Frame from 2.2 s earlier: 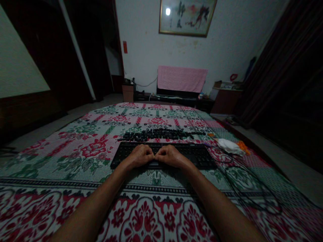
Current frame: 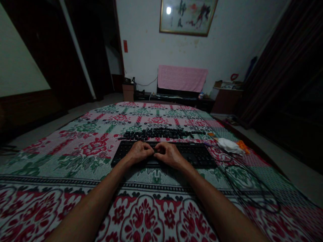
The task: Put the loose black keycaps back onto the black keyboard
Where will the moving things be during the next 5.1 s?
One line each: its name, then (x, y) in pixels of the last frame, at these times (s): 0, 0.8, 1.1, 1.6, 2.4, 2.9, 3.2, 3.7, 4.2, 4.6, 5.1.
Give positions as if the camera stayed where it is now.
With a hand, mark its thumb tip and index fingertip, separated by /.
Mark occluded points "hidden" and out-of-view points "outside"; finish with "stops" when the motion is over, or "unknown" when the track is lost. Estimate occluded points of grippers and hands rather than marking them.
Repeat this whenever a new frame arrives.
right hand: (157, 154)/(156, 150) (159, 156)/(154, 153) (159, 158)/(155, 156) (159, 158)/(156, 157) (158, 153)/(154, 150) (158, 154)/(154, 152) (159, 151)/(154, 150) (159, 153)/(156, 152) (158, 155)/(158, 157) stops

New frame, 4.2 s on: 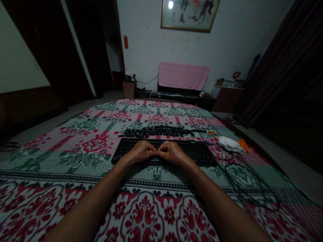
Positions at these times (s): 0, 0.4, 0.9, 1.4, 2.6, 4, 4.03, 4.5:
left hand: (155, 153)/(157, 154) (157, 153)/(156, 155) (155, 153)/(156, 155) (153, 152)/(155, 152) (132, 139)/(134, 138) stops
right hand: (158, 153)/(159, 155) (158, 152)/(159, 155) (158, 153)/(160, 156) (161, 149)/(158, 151) (171, 144)/(165, 143) (147, 136)/(147, 134) (147, 136)/(147, 134) (147, 137)/(148, 137)

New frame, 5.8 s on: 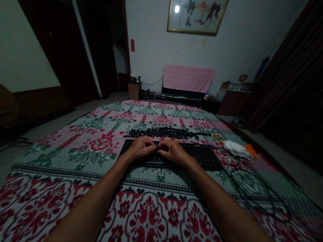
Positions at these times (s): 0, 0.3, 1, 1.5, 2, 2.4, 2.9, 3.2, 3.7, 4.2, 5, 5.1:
black keycap: (157, 148) (156, 149) (155, 155) (155, 156) (155, 156) (155, 156) hidden hidden hidden hidden hidden hidden
black keycap: hidden hidden hidden hidden hidden hidden hidden hidden hidden (145, 137) (160, 141) (161, 141)
left hand: (154, 147)/(155, 149) (155, 149)/(154, 152) (154, 154)/(149, 158) (153, 155)/(151, 158) (153, 154)/(154, 157) (154, 154)/(154, 157) (152, 151)/(151, 154) (139, 139)/(138, 138) (137, 139)/(136, 140) (137, 139)/(136, 140) (137, 141)/(138, 141) (138, 141)/(139, 141)
right hand: (160, 152)/(159, 149) (159, 153)/(157, 151) (159, 157)/(156, 156) (158, 156)/(156, 157) (157, 155)/(158, 159) (157, 155)/(158, 158) (158, 155)/(158, 158) (158, 151)/(155, 152) (149, 138)/(146, 135) (149, 138)/(147, 137) (162, 142)/(160, 140) (163, 142)/(161, 140)

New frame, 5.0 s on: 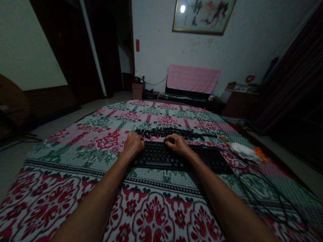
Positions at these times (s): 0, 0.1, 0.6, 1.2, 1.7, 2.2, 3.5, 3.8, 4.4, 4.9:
black keycap: (165, 141) (166, 142) (166, 143) (162, 155) (160, 158) stops
left hand: (143, 140)/(143, 141) (144, 141)/(144, 141) (144, 141)/(145, 141) (150, 144)/(150, 143) (150, 144)/(150, 143) (152, 144)/(151, 145) (161, 158)/(155, 161) (161, 159)/(156, 161) stops
right hand: (168, 143)/(166, 140) (169, 143)/(167, 140) (168, 146)/(166, 144) (165, 159)/(162, 157) (163, 162)/(160, 159) (163, 162)/(161, 160) (163, 161)/(162, 160) (163, 161)/(162, 160) (162, 159)/(163, 161) (162, 159)/(166, 161)

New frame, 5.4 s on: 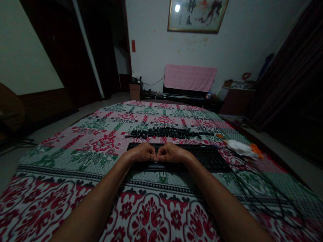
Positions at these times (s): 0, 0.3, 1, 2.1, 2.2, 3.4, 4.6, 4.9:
black keycap: hidden hidden hidden (146, 137) (146, 137) (150, 158) stops
left hand: (156, 159)/(154, 160) (157, 160)/(154, 159) (155, 155)/(153, 157) (145, 138)/(145, 138) (146, 138)/(145, 137) (147, 160)/(147, 163) (149, 159)/(149, 163) (150, 158)/(148, 162)
right hand: (158, 160)/(161, 161) (157, 160)/(161, 162) (163, 143)/(160, 140) (163, 145)/(162, 144) (163, 145)/(162, 144) (159, 149)/(155, 150) (153, 160)/(154, 159) (154, 160)/(153, 159)

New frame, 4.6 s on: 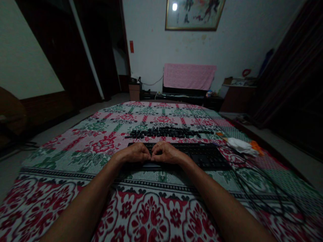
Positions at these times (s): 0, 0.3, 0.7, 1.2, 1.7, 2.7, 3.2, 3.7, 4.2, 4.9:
left hand: (149, 159)/(149, 163) (150, 158)/(148, 162) (150, 158)/(148, 162) (149, 159)/(148, 161) (149, 158)/(148, 161) (149, 158)/(148, 161) (149, 158)/(146, 160) (147, 156)/(148, 159) (146, 156)/(148, 158) (143, 137)/(142, 134)

